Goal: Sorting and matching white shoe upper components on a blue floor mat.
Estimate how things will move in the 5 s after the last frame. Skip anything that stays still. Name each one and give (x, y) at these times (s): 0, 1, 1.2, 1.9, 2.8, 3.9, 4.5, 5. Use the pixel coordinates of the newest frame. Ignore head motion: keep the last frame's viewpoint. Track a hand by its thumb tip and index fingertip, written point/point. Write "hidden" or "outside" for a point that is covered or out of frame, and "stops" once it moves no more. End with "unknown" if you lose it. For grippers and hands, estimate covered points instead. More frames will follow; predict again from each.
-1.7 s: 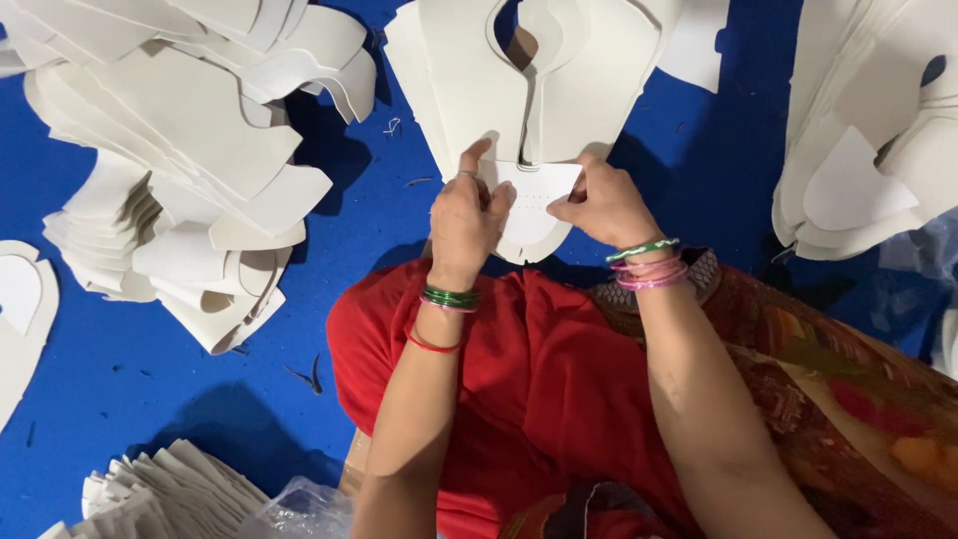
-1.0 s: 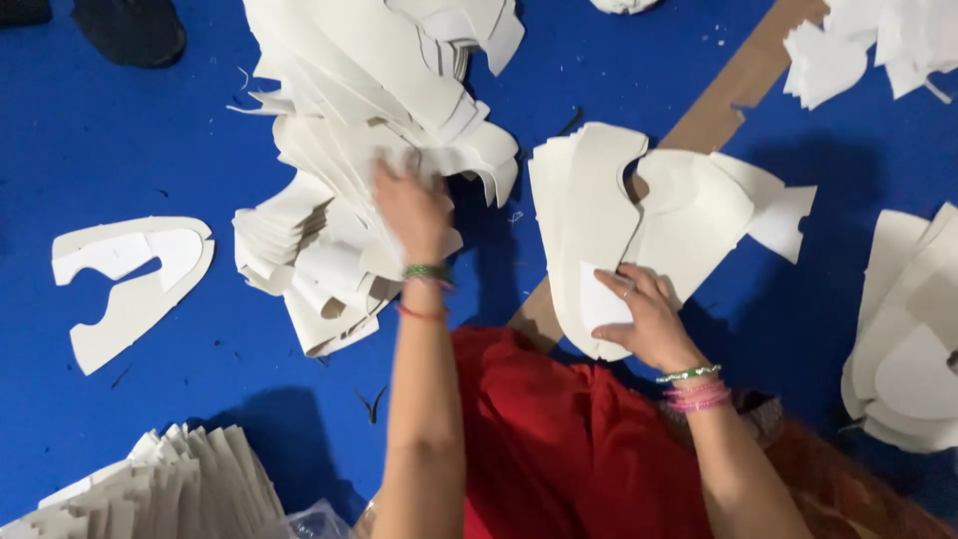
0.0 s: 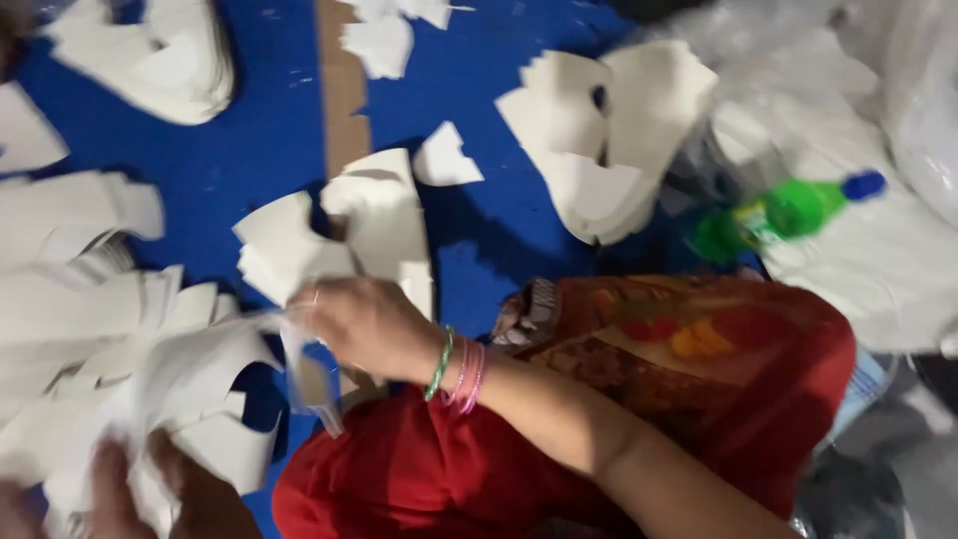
cream U-shaped shoe upper: (299, 359) (350, 273) (350, 272) (336, 277) (321, 261) stops
small white toe piece: (445, 159) (445, 159) (445, 159) (453, 158) (374, 300) (380, 302) stops
cream U-shaped shoe upper: (187, 382) (153, 413) stops
left hand: (187, 435)/(161, 422) (330, 319)/(302, 290) (334, 312)/(292, 288) (306, 316)/(270, 303) (355, 306)/(323, 285) (369, 314)/(353, 296) stops
right hand: (309, 321)/(293, 307) (403, 280)/(406, 262) (407, 277)/(411, 247) (468, 181)/(490, 162) (405, 277)/(402, 265) (404, 287)/(409, 279) stops

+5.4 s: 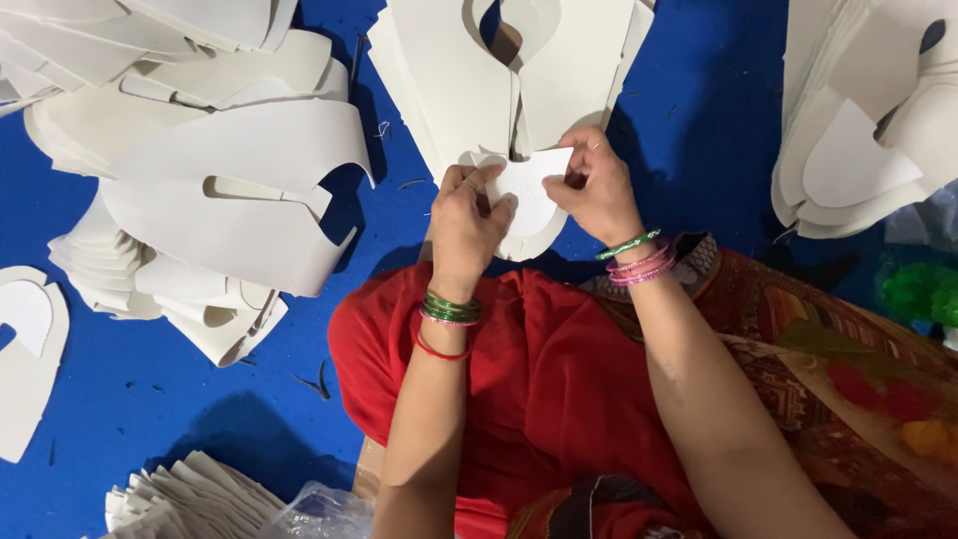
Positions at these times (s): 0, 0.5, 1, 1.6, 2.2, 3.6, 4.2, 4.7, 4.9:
small white toe piece: (528, 187) (527, 193) (526, 192) (512, 189) (517, 171) hidden hidden hidden hidden
cream U-shaped shoe upper: (235, 190) (235, 190) (235, 190) (235, 190) (237, 190) (523, 122) (530, 173) stops
left hand: (510, 201)/(499, 167) (508, 204)/(497, 164) (507, 203)/(497, 167) (493, 194)/(484, 162) (229, 190)/(98, 205) (472, 176)/(458, 123) (451, 196)/(440, 168) (443, 263)/(446, 259) (438, 245)/(439, 229)
right hand: (545, 181)/(563, 146) (547, 183)/(560, 156) (552, 170)/(553, 160) (530, 169)/(533, 145) (504, 215)/(509, 147) (579, 124)/(625, 67) outside outside outside

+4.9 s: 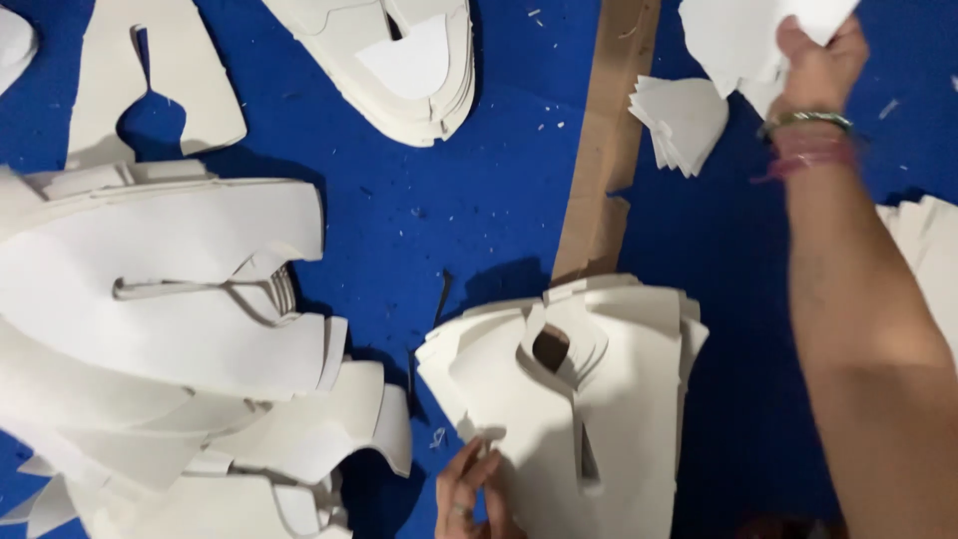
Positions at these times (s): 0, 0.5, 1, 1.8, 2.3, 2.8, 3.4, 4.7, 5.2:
cream U-shaped shoe upper: (576, 427) (576, 427) (576, 427) (569, 362) (609, 431) stops
bunch of white toe pieces: (753, 37) (684, 300) (728, 339) (759, 350) stops
small white toe piece: hidden hidden hidden (501, 452) (607, 511) (611, 491) (611, 487) (613, 493) (612, 498)
left hand: (484, 471)/(483, 455) outside outside (482, 454)/(479, 439) (572, 491)/(545, 459) (594, 475)/(555, 446) (590, 468)/(545, 444) (584, 467)/(548, 445) (587, 475)/(544, 444)
right hand: (785, 23)/(811, 4) (693, 300)/(723, 272) (769, 314)/(783, 307) (642, 394)/(660, 354) (641, 449)/(625, 421) (629, 436)/(635, 417) (626, 433)/(634, 413) (626, 441)/(635, 426) (624, 443)/(635, 423)

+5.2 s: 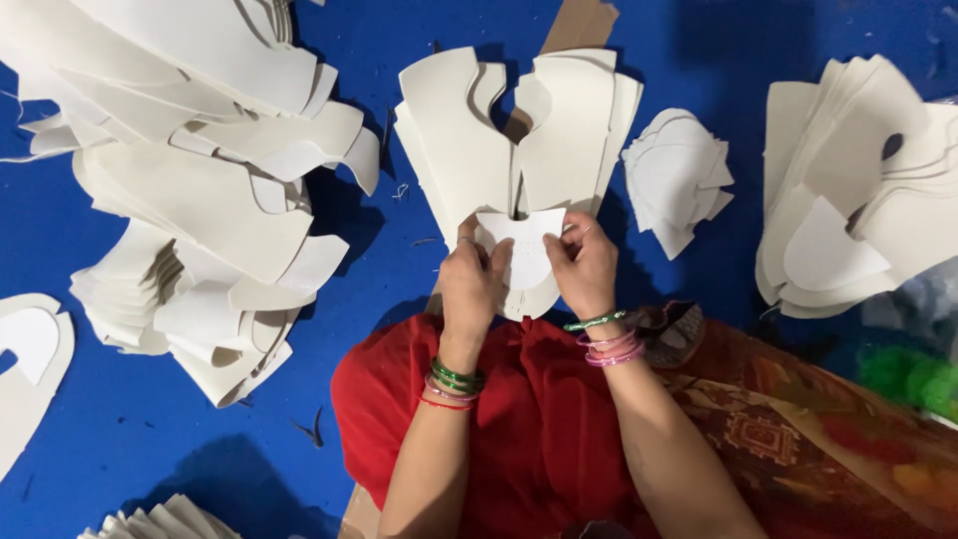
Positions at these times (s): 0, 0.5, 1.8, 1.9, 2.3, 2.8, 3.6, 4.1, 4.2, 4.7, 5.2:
small white toe piece: (521, 246) (530, 250) (533, 267) (533, 267) (533, 267) (533, 267) hidden hidden hidden hidden hidden
cream U-shaped shoe upper: (198, 207) (198, 207) (198, 207) (198, 207) (222, 213) (240, 316) (546, 249) (506, 188) (511, 191) (523, 185) (523, 185)
small white toe piece: hidden hidden hidden hidden hidden hidden hidden hidden hidden (658, 157) (539, 219)
left hand: (505, 243)/(475, 215) (503, 252)/(476, 234) (530, 244)/(509, 202) (512, 240)/(484, 200) (272, 197)/(192, 209) (324, 301)/(313, 289) (480, 234)/(442, 174) (478, 197)/(457, 162) (469, 193)/(445, 164) (433, 200)/(428, 181) (516, 219)/(517, 200)
right hand: (546, 237)/(560, 221) (545, 236)/(555, 220) (542, 267)/(540, 216) (532, 271)/(538, 213) (527, 275)/(544, 213) (518, 295)/(544, 218) (582, 208)/(576, 173) (554, 193)/(579, 156) (578, 186)/(604, 159) (660, 174)/(672, 171) (561, 214)/(571, 176)

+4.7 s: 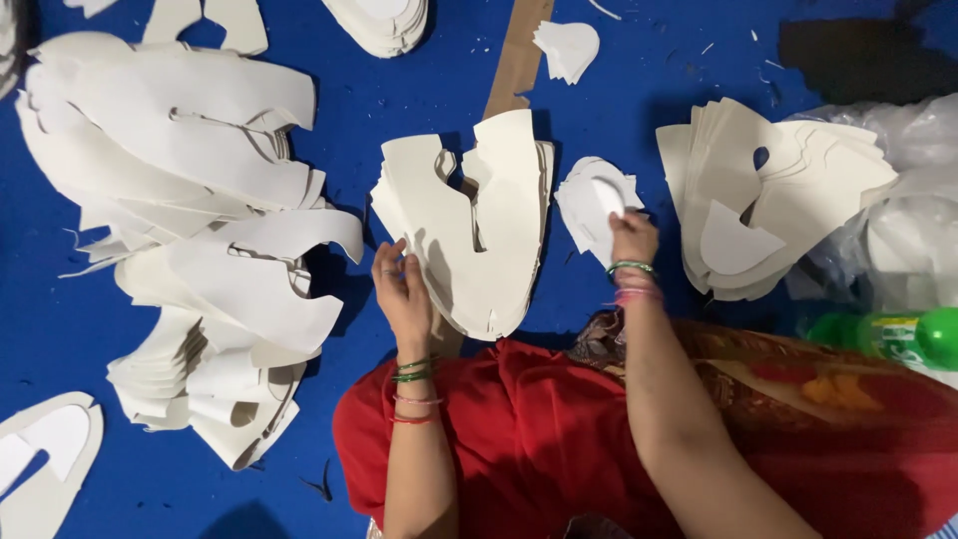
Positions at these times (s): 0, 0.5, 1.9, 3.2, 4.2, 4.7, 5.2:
small white toe piece: (605, 202) (493, 253) (471, 269) (497, 282) stops
small white toe piece: hidden (496, 177) (644, 178) (646, 191) stops
left hand: (409, 256)/(404, 243) (480, 260)/(478, 243) (481, 271)/(467, 258) (480, 289)/(461, 271) (482, 293)/(461, 270) stops
right hand: (609, 215)/(619, 211) (513, 244)/(513, 212) (618, 195)/(629, 187) (530, 286)/(535, 275) (528, 288)/(534, 278) (529, 289)/(526, 261) (529, 290)/(522, 269)

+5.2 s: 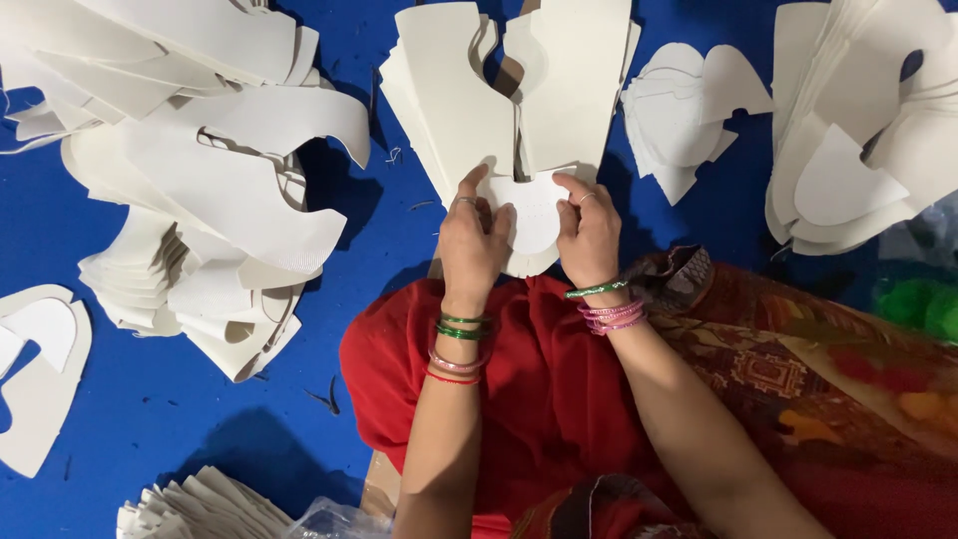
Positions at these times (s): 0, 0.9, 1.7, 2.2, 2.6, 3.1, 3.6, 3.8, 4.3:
small white toe piece: (530, 210) (528, 220) (505, 226) (505, 226) (505, 226) hidden hidden hidden hidden
small white toe piece: (733, 81) (733, 81) (733, 81) (733, 81) (733, 81) (733, 81) (733, 81) (748, 80) (661, 104)
cream U-shaped shoe upper: (237, 168) (237, 168) (237, 168) (250, 179) (260, 200) (541, 142) (533, 141) stops
left hand: (507, 211)/(480, 166) (498, 212)/(473, 167) (514, 224)/(476, 178) (323, 180)/(259, 163) (233, 196)/(181, 199) (464, 192)/(499, 166) (438, 188)/(450, 146) (412, 187)/(408, 146) (529, 181)/(486, 125)
right hand: (562, 204)/(558, 178) (542, 225)/(555, 184) (534, 239)/(538, 187) (507, 259)/(506, 214) (505, 258)/(500, 212) (647, 136)/(609, 117) (598, 158)/(618, 137) (679, 120)/(715, 101) (705, 71)/(697, 80)

